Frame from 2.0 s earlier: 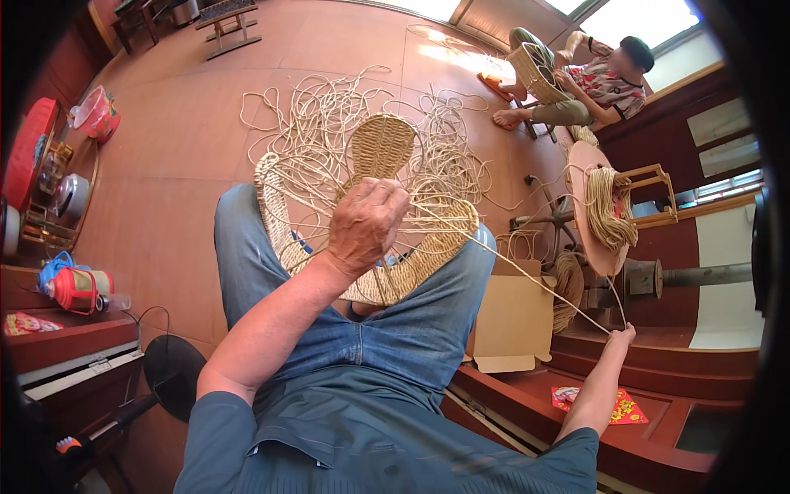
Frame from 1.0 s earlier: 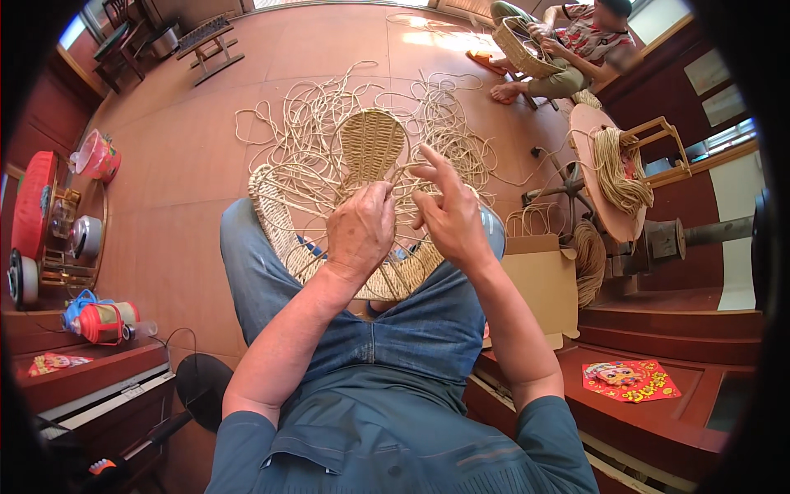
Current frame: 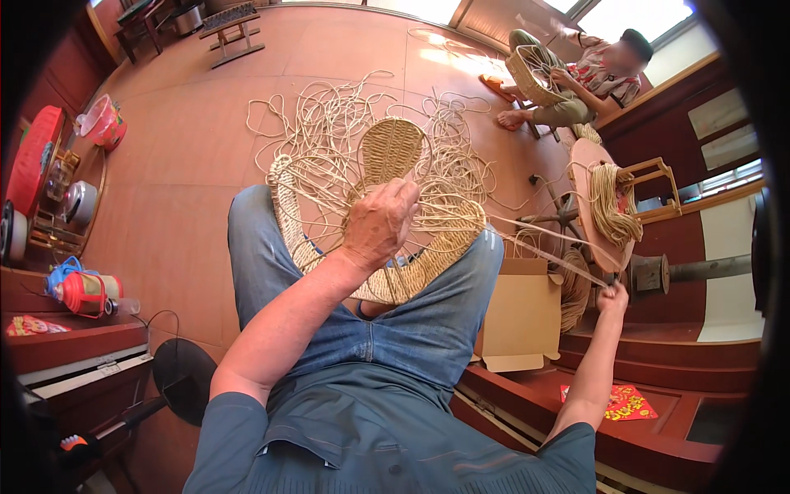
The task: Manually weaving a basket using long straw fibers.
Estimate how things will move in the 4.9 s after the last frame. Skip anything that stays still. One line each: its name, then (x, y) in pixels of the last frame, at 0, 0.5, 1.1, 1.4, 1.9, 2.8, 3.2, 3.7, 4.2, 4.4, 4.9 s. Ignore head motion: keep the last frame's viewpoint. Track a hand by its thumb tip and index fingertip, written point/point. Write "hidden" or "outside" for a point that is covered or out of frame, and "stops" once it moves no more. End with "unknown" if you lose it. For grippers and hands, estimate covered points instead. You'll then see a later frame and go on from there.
partly woven straw basket with wire frame: (379, 222) (371, 218) (373, 218) (372, 216) (369, 216) (371, 215) (370, 217) (369, 213) (356, 213) (366, 215) (363, 215)
long straw weaving strand: (537, 249) (452, 186) (415, 175) (424, 173) (387, 137) (375, 166) (314, 192) (218, 205) (144, 236) (162, 266) (168, 269)
left hand: (416, 205)/(411, 200) (405, 173)/(401, 170) (404, 169)/(409, 156) (381, 177)/(393, 152) (368, 130)/(368, 134) (373, 168)/(379, 150) (272, 201)/(269, 172) (151, 206)/(151, 196) (55, 261)/(53, 260) (33, 315)/(33, 314) (61, 313)/(64, 313)
right hand: (614, 274)/(614, 278) (495, 224)/(498, 201) (390, 213)/(396, 200) (389, 209)/(395, 189) (371, 229)/(381, 182) (380, 225)/(380, 182) (360, 196)/(362, 184) (353, 194)/(368, 160) (345, 195)/(357, 171) (349, 193)/(357, 159) (349, 186)/(337, 144)

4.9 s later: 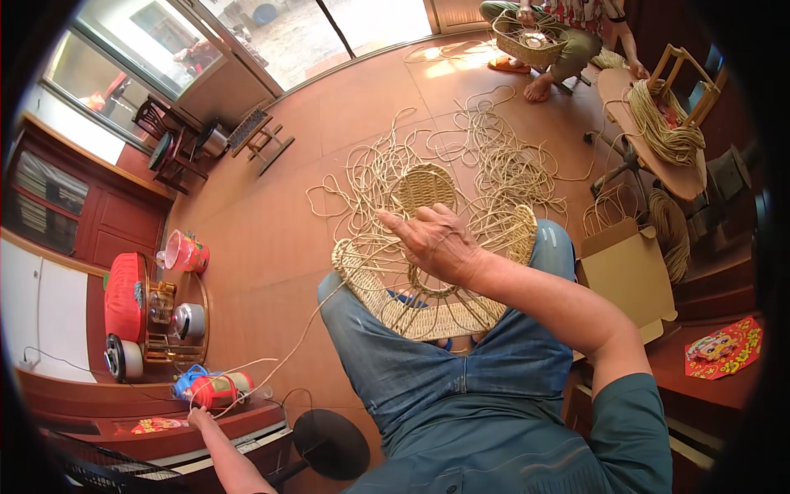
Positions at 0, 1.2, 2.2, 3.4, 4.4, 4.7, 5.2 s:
long straw weaving strand: (294, 348) (474, 196) (299, 300) (414, 216) (429, 221) (429, 222) (463, 215)
left hand: (195, 402)/(198, 402) (513, 307)/(502, 305) (216, 354)/(217, 354) (408, 252)/(407, 237) (431, 232)/(430, 228) (429, 235)/(429, 230) (446, 239)/(447, 231)
right hand: (410, 241)/(380, 213) (553, 188)/(543, 169) (411, 246)/(415, 235) (429, 229)/(422, 218) (438, 211)/(417, 160) (435, 211)/(417, 162) (491, 217)/(487, 198)

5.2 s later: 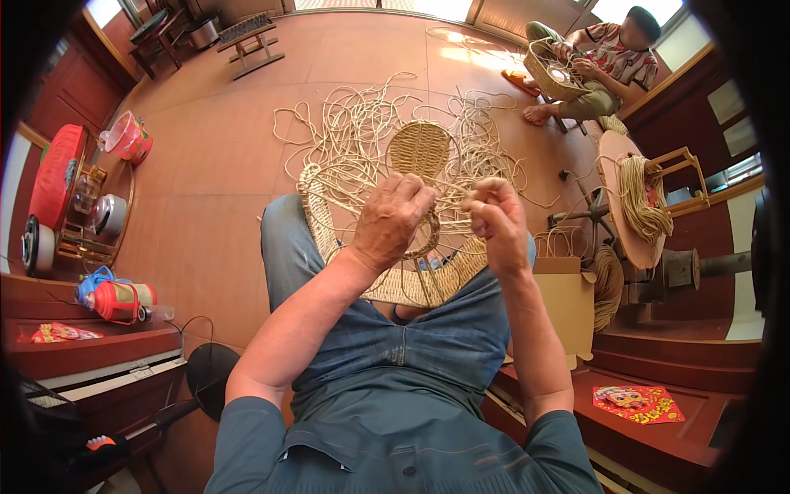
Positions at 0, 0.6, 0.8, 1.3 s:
long straw weaving strand: (452, 186) (486, 102) (473, 102) (504, 176)
left hand: (424, 203)/(429, 195) (440, 198)/(433, 199) (438, 202)/(434, 200) (452, 214)/(451, 207)
right hand: (479, 200)/(481, 181) (490, 192)/(495, 170) (457, 185)/(467, 151) (544, 203)/(541, 180)

